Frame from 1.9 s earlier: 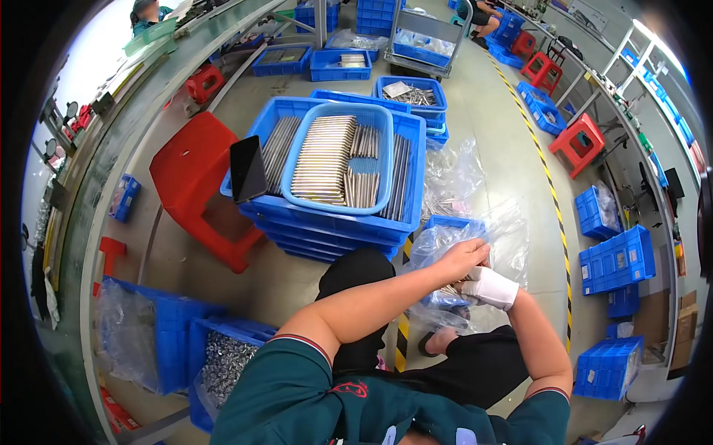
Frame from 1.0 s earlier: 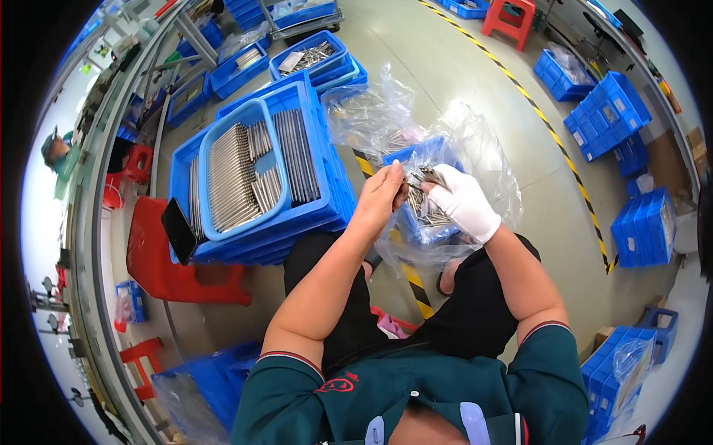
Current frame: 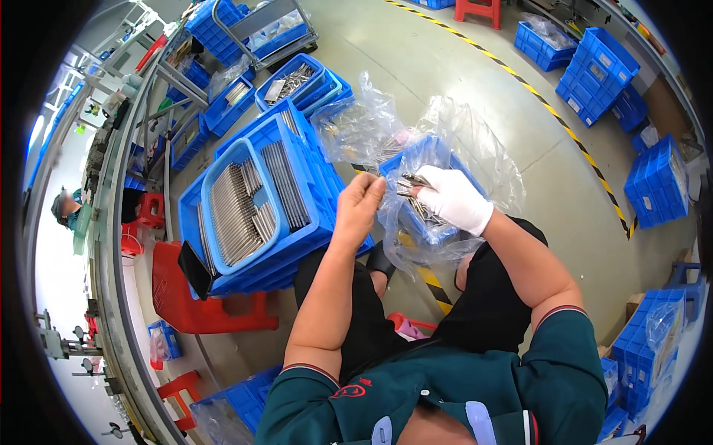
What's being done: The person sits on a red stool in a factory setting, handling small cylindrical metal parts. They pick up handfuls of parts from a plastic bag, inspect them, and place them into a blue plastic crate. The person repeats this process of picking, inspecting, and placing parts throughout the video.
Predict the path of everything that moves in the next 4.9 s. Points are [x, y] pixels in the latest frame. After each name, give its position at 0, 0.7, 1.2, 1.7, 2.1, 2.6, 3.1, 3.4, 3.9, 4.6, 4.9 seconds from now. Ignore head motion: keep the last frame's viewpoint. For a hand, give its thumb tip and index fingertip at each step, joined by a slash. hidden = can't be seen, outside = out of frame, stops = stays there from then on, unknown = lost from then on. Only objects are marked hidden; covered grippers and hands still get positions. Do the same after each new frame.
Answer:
bunch of metal rods: [413, 185] [405, 194] [405, 193] [403, 198] [404, 198] [403, 199] [401, 199] [399, 202] [403, 199] [401, 207] [400, 209]
left hand: [382, 180]/[385, 190] [389, 187]/[394, 201] [389, 192]/[390, 200] [388, 193]/[388, 195] [392, 200]/[389, 200] [391, 197]/[392, 198] [382, 192]/[389, 195] [382, 195]/[383, 198] [389, 197]/[391, 194] stops
right hand: [415, 191]/[419, 189] [406, 200]/[411, 198] [405, 200]/[414, 210] [400, 196]/[413, 208] [403, 203]/[414, 203] [406, 202]/[413, 202] [405, 201]/[413, 203] [405, 204]/[413, 201] [407, 200]/[415, 200] [406, 210]/[412, 208] [405, 211]/[410, 211]

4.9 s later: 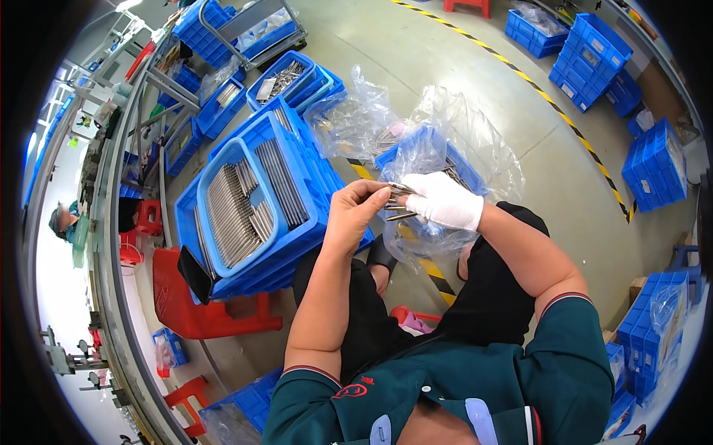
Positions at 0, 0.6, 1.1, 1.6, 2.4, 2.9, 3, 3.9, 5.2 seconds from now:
bunch of metal rods: [399, 200] [396, 207] [395, 206] [395, 204] [398, 218] [397, 217] [397, 217] [401, 210] [408, 218]
left hand: [385, 191]/[387, 186] [385, 193]/[388, 187] [381, 187]/[388, 187] [380, 185]/[383, 185] [383, 199]/[386, 193] [385, 199]/[389, 194] [386, 197]/[391, 193] [395, 192]/[390, 195] [391, 194]/[401, 188]

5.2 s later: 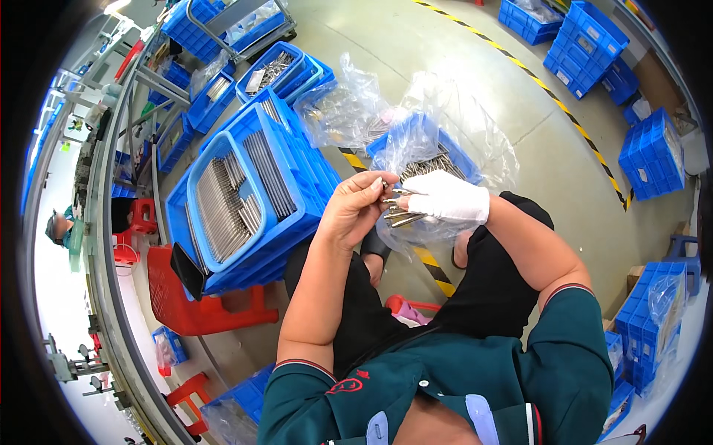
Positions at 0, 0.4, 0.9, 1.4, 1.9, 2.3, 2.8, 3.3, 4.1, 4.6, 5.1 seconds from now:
bunch of metal rods: [398, 206] [395, 203] [395, 204] [392, 200] [389, 193] [392, 199] [390, 195] [432, 198] [396, 172] [389, 177] [377, 194]
left hand: [379, 182]/[390, 176] [379, 183]/[386, 180] [382, 184]/[387, 181] [384, 182]/[386, 182] [378, 173]/[384, 181] [384, 179]/[385, 187] [373, 167]/[385, 180] [357, 164]/[357, 180] [383, 154]/[398, 142] [367, 141]/[363, 154] [366, 151]/[363, 161]
right hand: [402, 204]/[408, 207] [397, 202]/[406, 207] [399, 201]/[406, 200] [394, 198]/[405, 195] [393, 193]/[405, 196] [394, 198]/[402, 195] [393, 193]/[402, 195] [428, 197]/[431, 200] [384, 126]/[384, 132] [386, 153]/[381, 171] [373, 192]/[373, 204]

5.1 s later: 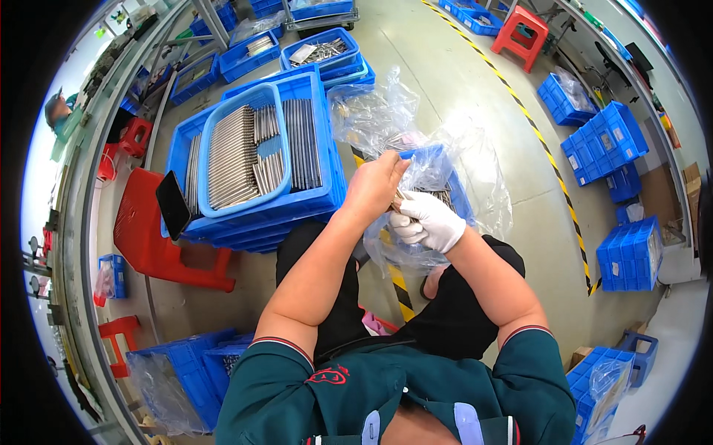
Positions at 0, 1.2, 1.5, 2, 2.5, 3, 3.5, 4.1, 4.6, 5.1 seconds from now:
bunch of metal rods: [398, 201] [420, 174] [421, 172] [424, 176] [422, 174] [421, 172] [422, 177] [417, 185] [419, 182] [413, 193]
left hand: [403, 160]/[393, 168] [391, 163]/[394, 170] [393, 160]/[395, 166] [393, 169]/[397, 172] [394, 167]/[400, 172] [396, 168]/[401, 173] [401, 177]/[400, 179] [401, 181]/[398, 183] [392, 171]/[389, 174] [395, 178]/[392, 183]
right hand: [397, 198]/[391, 209] [421, 186]/[425, 188] [423, 183]/[427, 186] [424, 185]/[429, 186] [423, 183]/[426, 183] [422, 182]/[426, 183] [424, 185]/[427, 184] [421, 194]/[424, 191] [423, 191]/[425, 193] [420, 196]/[420, 208]

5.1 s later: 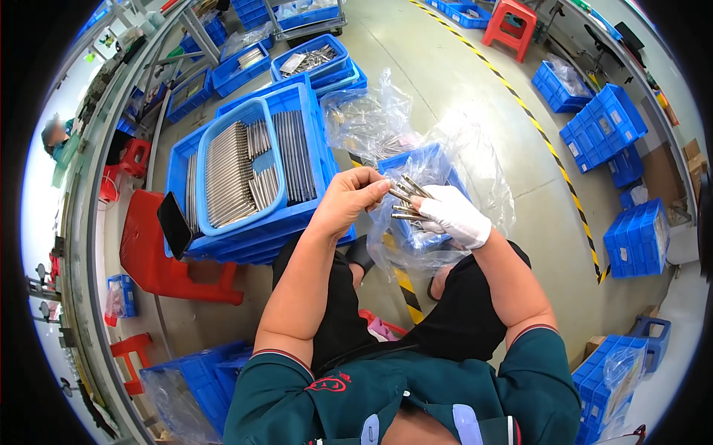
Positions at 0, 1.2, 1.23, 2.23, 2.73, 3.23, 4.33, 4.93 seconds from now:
bunch of metal rods: [409, 198] [401, 207] [402, 207] [404, 200] [399, 208] [403, 211] [256, 176] [228, 200]
left hand: [389, 184]/[387, 189] [391, 194]/[387, 195] [391, 194]/[387, 195] [390, 183]/[394, 185] [387, 177]/[389, 183] [397, 191]/[395, 194] [423, 206]/[421, 204] [417, 204]/[418, 186]
right hand: [415, 200]/[417, 212] [405, 211]/[411, 221] [405, 212]/[409, 221] [408, 205]/[411, 217] [405, 213]/[410, 223] [406, 216]/[410, 224] [268, 183]/[268, 180] [232, 204]/[231, 198]

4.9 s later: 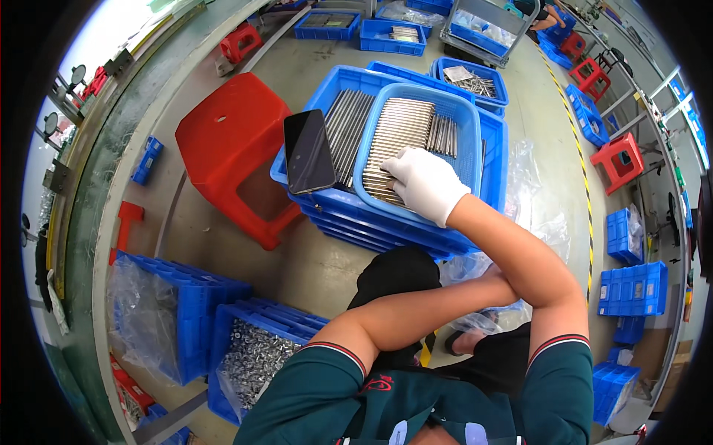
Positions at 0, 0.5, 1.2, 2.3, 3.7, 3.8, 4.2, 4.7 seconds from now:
left hand: [533, 287]/[537, 273] [534, 292]/[533, 283] [534, 295]/[535, 283] [534, 298]/[535, 288] [536, 265]/[534, 268] [533, 262]/[532, 264] [535, 264]/[532, 267] [535, 268]/[532, 270]
right hand: [397, 181]/[397, 173] [395, 177]/[393, 164] [394, 168]/[391, 162] [386, 184]/[385, 165] [492, 285]/[490, 285] [485, 280]/[483, 280] [491, 286]/[489, 286] [480, 290]/[477, 291]

